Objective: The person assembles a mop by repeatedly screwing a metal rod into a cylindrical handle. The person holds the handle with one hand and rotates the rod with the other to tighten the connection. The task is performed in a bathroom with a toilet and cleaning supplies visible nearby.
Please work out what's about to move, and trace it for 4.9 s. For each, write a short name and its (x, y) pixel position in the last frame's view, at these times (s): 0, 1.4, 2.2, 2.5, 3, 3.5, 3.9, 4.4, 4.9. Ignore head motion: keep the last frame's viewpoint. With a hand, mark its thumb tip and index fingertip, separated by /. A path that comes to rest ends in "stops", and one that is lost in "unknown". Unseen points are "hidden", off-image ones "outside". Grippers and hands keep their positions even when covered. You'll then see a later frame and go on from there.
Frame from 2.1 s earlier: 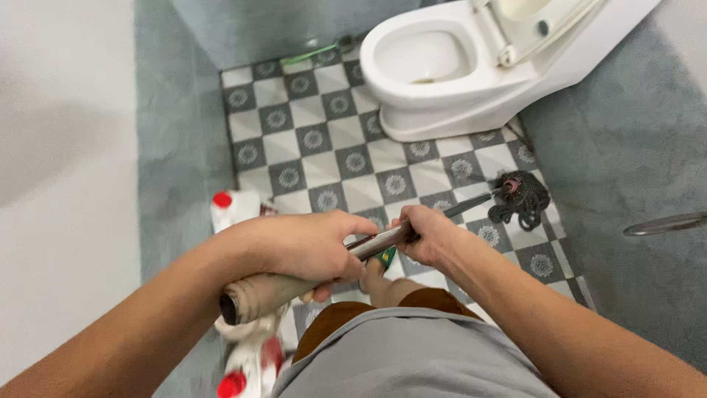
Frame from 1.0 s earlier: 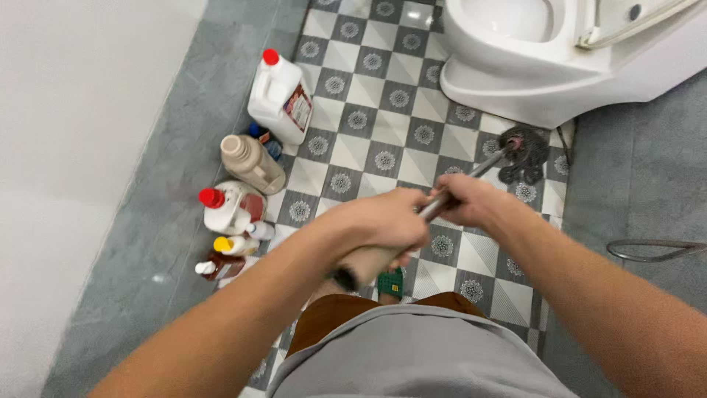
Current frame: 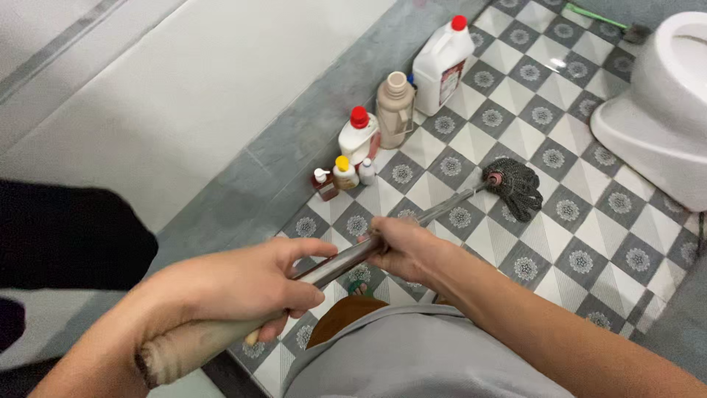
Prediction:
string mop with metal handle: (362, 250) (410, 202) (363, 247) (411, 199) (477, 112) (493, 7) outside outside outside
left hand: (322, 301)/(338, 258) (396, 232)/(400, 209) (348, 309)/(347, 271) (414, 239)/(405, 214) (506, 120)/(483, 113) outside outside outside outside
right hand: (370, 226)/(370, 230) (409, 189)/(414, 188) (361, 224)/(362, 226) (402, 187)/(402, 186) (455, 112)/(457, 112) (469, 24)/(471, 22) outside outside outside

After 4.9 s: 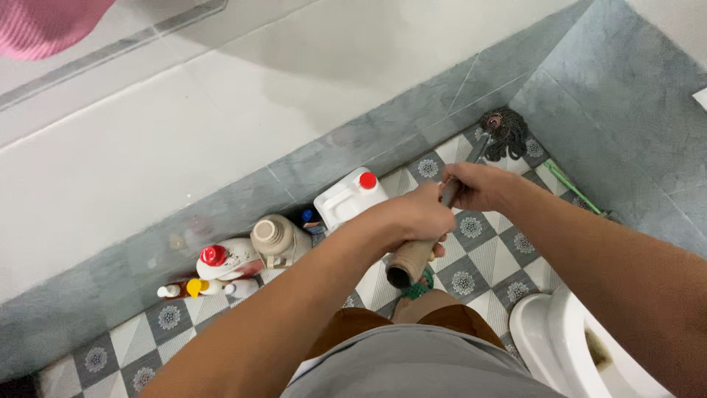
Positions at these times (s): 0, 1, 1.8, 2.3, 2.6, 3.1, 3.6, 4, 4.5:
string mop with metal handle: (450, 191) (252, 285) (397, 209) (450, 191) (399, 225) (336, 270) (428, 223) (435, 221) (326, 272)
left hand: (445, 224)/(449, 205) (171, 362)/(218, 309) (381, 246)/(386, 239) (445, 221)/(449, 215) (376, 262)/(390, 248) (282, 321)/(313, 301) (410, 256)/(417, 249) (420, 257)/(424, 246) (263, 318)/(303, 293)
right hand: (440, 176)/(445, 177) (267, 257)/(269, 261) (399, 189)/(402, 190) (446, 177)/(449, 178) (406, 209)/(407, 211) (351, 244)/(351, 246) (429, 205)/(435, 207) (436, 206)/(437, 207) (348, 246)/(348, 246)

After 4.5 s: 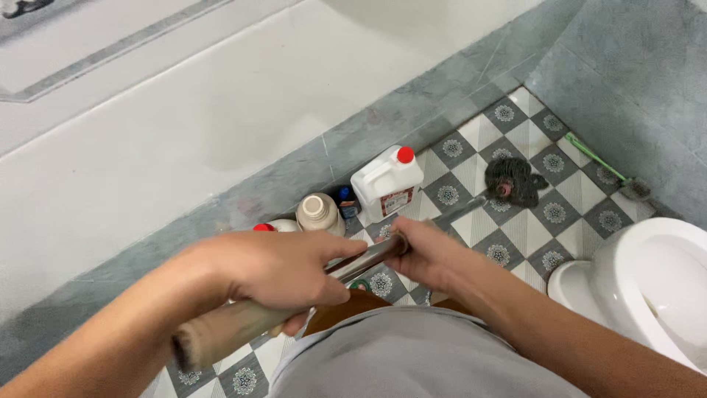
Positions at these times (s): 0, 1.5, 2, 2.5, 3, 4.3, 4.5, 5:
string mop with metal handle: (378, 253) (382, 248) (507, 221) (512, 209) (522, 192) (552, 180) (623, 195) (567, 174)
left hand: (337, 297)/(364, 273) (332, 285)/(374, 249) (492, 243)/(502, 243) (511, 231)/(516, 224) (530, 212)/(534, 205) (535, 153)/(546, 168) (630, 170)/(624, 182) (582, 153)/(577, 162)
right hand: (390, 228)/(390, 228) (397, 226)/(400, 231) (509, 206)/(505, 211) (505, 194)/(510, 200) (509, 180)/(500, 192) (558, 182)/(550, 189) (613, 198)/(605, 205) (569, 179)/(557, 188)

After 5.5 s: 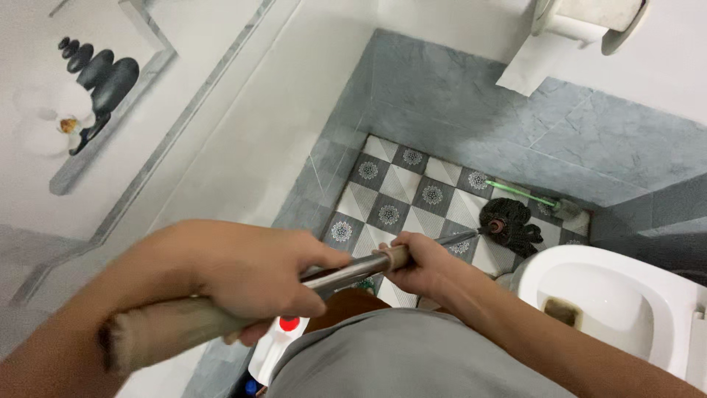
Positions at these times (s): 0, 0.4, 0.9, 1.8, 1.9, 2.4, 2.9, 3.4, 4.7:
string mop with metal handle: (365, 265) (421, 251) (466, 247) outside outside outside outside outside outside
left hand: (308, 308)/(328, 304) (380, 279)/(388, 276) (449, 276)/(452, 275) outside outside outside outside outside outside
right hand: (391, 240)/(385, 250) (438, 229)/(434, 235) (472, 227)/(469, 233) (404, 341)/(403, 345) (377, 379)/(376, 382) outside outside outside outside

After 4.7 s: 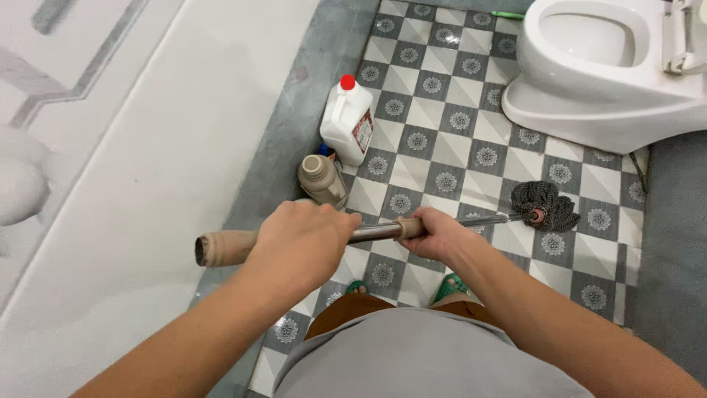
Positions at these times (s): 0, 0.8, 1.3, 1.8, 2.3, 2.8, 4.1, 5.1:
string mop with metal handle: (389, 230) (520, 197) (375, 236) (424, 181) (543, 72) outside outside outside
left hand: (330, 239)/(341, 233) (498, 214)/(500, 210) (295, 256)/(333, 242) (374, 168)/(379, 175) (535, 24)/(534, 34) outside outside outside
right hand: (412, 214)/(406, 219) (517, 186)/(514, 191) (407, 222)/(398, 228) (444, 178)/(440, 183) (539, 91)/(533, 95) (570, 22)/(561, 28) outside (703, 39)/(690, 42)

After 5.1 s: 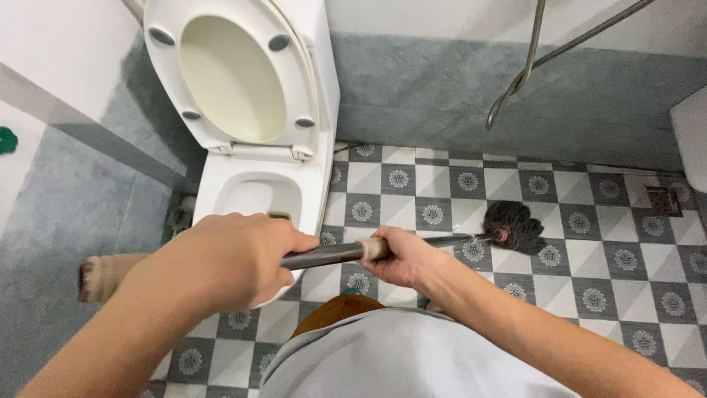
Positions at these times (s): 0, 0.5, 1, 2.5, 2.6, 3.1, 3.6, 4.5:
string mop with metal handle: (345, 252) (406, 239) (522, 189) (531, 223) (558, 221) (469, 228) (356, 230) outside
left hand: (290, 278)/(317, 249) (356, 249)/(377, 243) (504, 198)/(504, 197) (517, 229)/(515, 226) (534, 232)/(537, 225) (436, 222)/(438, 225) (287, 214)/(316, 216) outside
right hand: (374, 232)/(369, 238) (422, 227)/(418, 234) (516, 185)/(511, 192) (527, 215)/(519, 221) (545, 213)/(536, 217) (479, 221)/(475, 225) (391, 230)/(385, 233) outside

